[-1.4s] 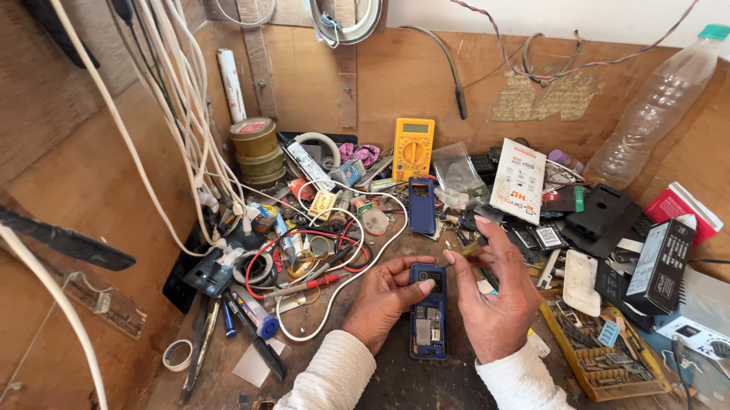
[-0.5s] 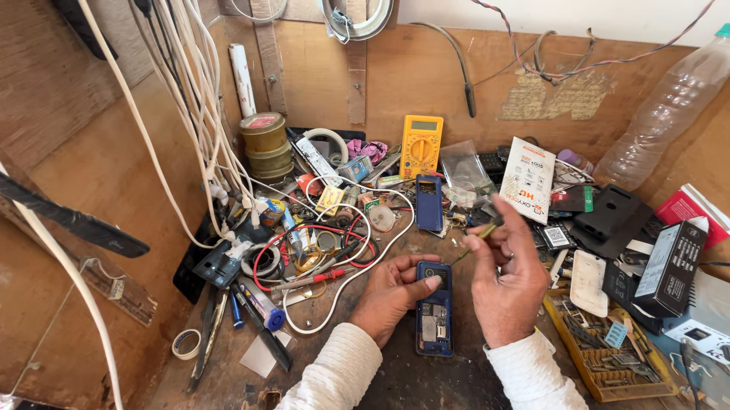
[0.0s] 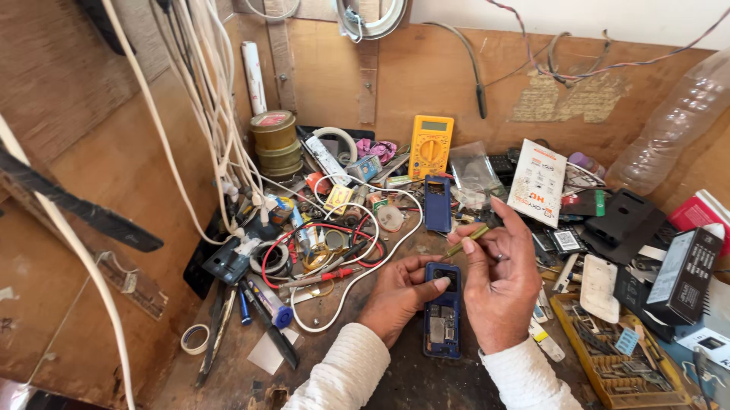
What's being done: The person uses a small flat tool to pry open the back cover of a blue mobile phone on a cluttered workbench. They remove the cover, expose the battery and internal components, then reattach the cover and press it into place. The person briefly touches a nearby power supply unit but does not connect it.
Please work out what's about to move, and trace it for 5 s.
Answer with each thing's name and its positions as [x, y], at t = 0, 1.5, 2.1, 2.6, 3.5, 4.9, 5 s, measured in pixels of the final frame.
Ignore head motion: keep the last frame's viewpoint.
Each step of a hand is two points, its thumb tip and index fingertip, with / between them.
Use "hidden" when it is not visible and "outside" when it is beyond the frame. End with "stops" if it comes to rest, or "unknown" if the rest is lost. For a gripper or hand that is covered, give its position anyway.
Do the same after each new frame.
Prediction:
blue keypad mobile phone: [441, 310] [441, 311] [438, 297] [435, 278] [438, 275] stops
yellow-green precision screwdriver: [473, 236] [450, 230] [506, 294] [511, 285] [470, 287] [463, 294] [462, 295]
left hand: [444, 285]/[446, 261] [443, 285]/[446, 266] [436, 269]/[435, 255] [430, 261]/[421, 240] [434, 256]/[429, 255] [440, 258]/[432, 255] [440, 258]/[430, 257]
right hand: [468, 241]/[493, 200] [440, 237]/[452, 203] [509, 291]/[523, 257] [495, 294]/[531, 250] [454, 300]/[484, 256] [448, 302]/[471, 266] [448, 303]/[469, 268]

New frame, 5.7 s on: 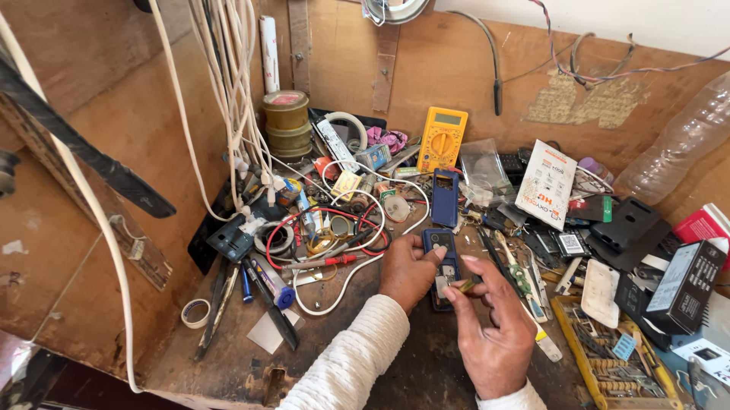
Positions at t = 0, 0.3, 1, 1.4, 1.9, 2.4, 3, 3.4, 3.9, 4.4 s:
blue keypad mobile phone: [443, 269] [441, 267] [429, 234] stops
yellow-green precision screwdriver: [465, 286] [465, 279] [462, 232] [466, 235] [464, 235] [464, 233] stops
left hand: [443, 252]/[430, 250] [440, 247]/[427, 244] [435, 234]/[434, 228] stops
right hand: [450, 292]/[473, 256] [456, 288]/[476, 246] [445, 243]/[467, 207] [452, 254]/[474, 209] [451, 249]/[468, 203] [454, 243]/[461, 217] [445, 248]/[465, 208] [458, 239]/[461, 223] [446, 244]/[455, 220] [449, 240]/[465, 206]

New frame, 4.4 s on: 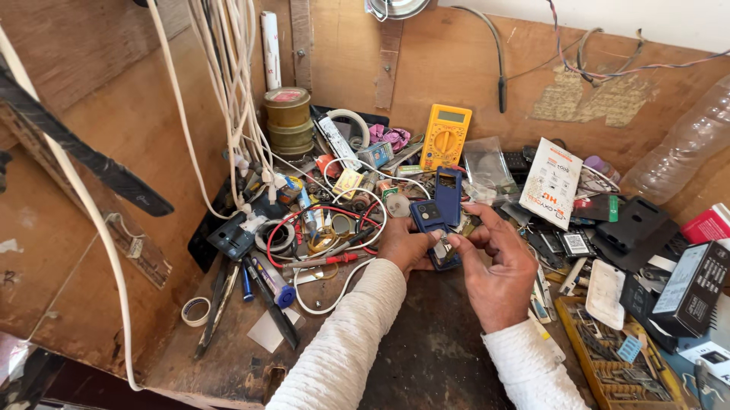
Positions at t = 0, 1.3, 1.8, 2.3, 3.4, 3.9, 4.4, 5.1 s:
yellow-green precision screwdriver: [464, 228] [461, 229] [465, 231] [464, 233] [463, 233] [510, 249] [506, 249] [503, 252]
right hand: [452, 238]/[469, 204] [446, 242]/[465, 204] [458, 242]/[474, 205] [455, 243]/[469, 205] [459, 243]/[470, 206] [508, 250]/[544, 212] [504, 250]/[540, 217] [499, 252]/[534, 219]

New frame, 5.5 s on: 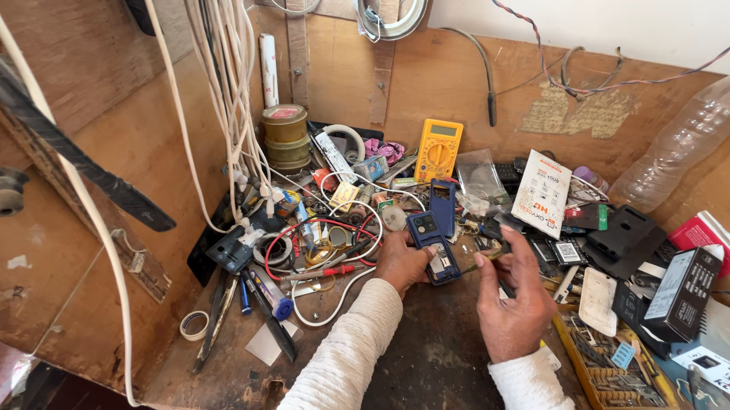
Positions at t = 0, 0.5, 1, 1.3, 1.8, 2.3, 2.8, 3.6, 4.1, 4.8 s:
yellow-green precision screwdriver: [490, 257] [485, 254] [490, 255] [488, 256] [488, 253] [490, 252] [490, 257] [502, 302] [486, 303] [479, 306]
left hand: [436, 247]/[433, 242] [439, 250]/[431, 246] [438, 249]/[433, 246] [437, 250]/[432, 249] [436, 251]/[431, 247] [436, 249]/[433, 244] [434, 248]/[431, 243] [423, 247]/[423, 235] [430, 253]/[422, 243] [414, 241]/[433, 241]
right hand: [481, 257]/[508, 227] [471, 258]/[499, 225] [484, 254]/[506, 220] [481, 251]/[505, 219] [490, 252]/[504, 220] [481, 252]/[497, 221] [488, 250]/[506, 218] [492, 303]/[503, 291] [484, 313]/[495, 311] [477, 328]/[490, 323]

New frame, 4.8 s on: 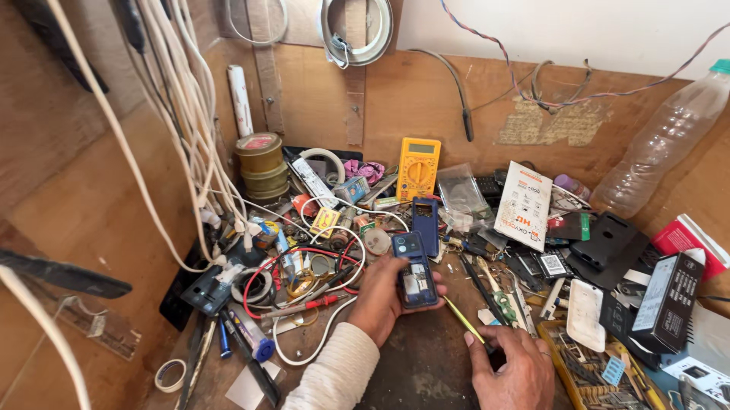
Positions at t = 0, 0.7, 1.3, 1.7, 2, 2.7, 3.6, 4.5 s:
yellow-green precision screwdriver: [468, 325] [467, 310] [463, 314] stops
flat metal pry tool with white tip: [489, 320] [489, 320] [501, 323] [499, 306] [479, 311] [473, 311] [475, 310] [471, 298]
left hand: [400, 258]/[420, 257] [425, 269]/[405, 237] [426, 274]/[395, 238] [424, 265]/[396, 237] [425, 267]/[394, 234] [430, 269]/[396, 237] [433, 270]/[401, 237] [438, 268]/[405, 235]
right hand: [470, 342]/[482, 336] [485, 324]/[495, 314] [493, 327]/[513, 322] [497, 314]/[497, 294] [465, 303]/[467, 285] [459, 304]/[465, 286] [461, 303]/[463, 289] [462, 294]/[464, 281]

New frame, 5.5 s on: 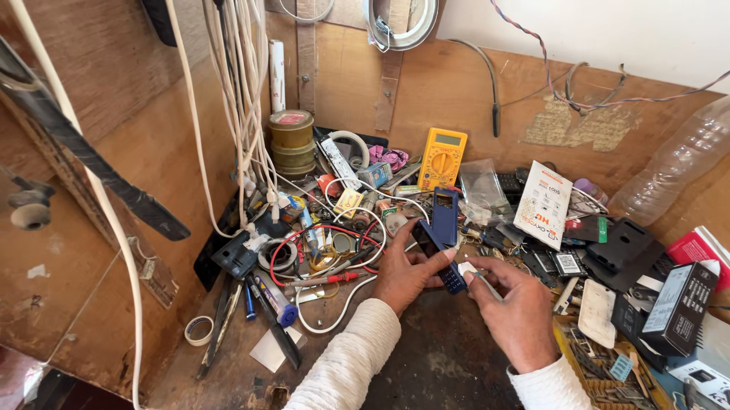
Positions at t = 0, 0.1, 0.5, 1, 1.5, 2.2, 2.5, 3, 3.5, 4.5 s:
flat metal pry tool with white tip: [484, 284] [482, 281] [478, 274] [464, 265] [461, 259] [479, 262] [477, 261] [470, 252] [464, 246] [457, 243]
left hand: [450, 254]/[420, 220] [451, 254]/[421, 219] [448, 254]/[419, 220] [444, 264]/[420, 218] [464, 279]/[419, 220] [464, 286]/[438, 214] [462, 286]/[439, 217] [464, 282]/[437, 218] [464, 276]/[440, 219] [465, 284]/[442, 222]
right hand: [470, 275]/[472, 260] [468, 276]/[471, 260] [463, 270]/[466, 253] [460, 268]/[460, 255] [461, 262]/[463, 251] [467, 259]/[472, 247] [464, 258]/[470, 246] [460, 248]/[463, 239] [455, 243]/[458, 238] [450, 240]/[454, 239]

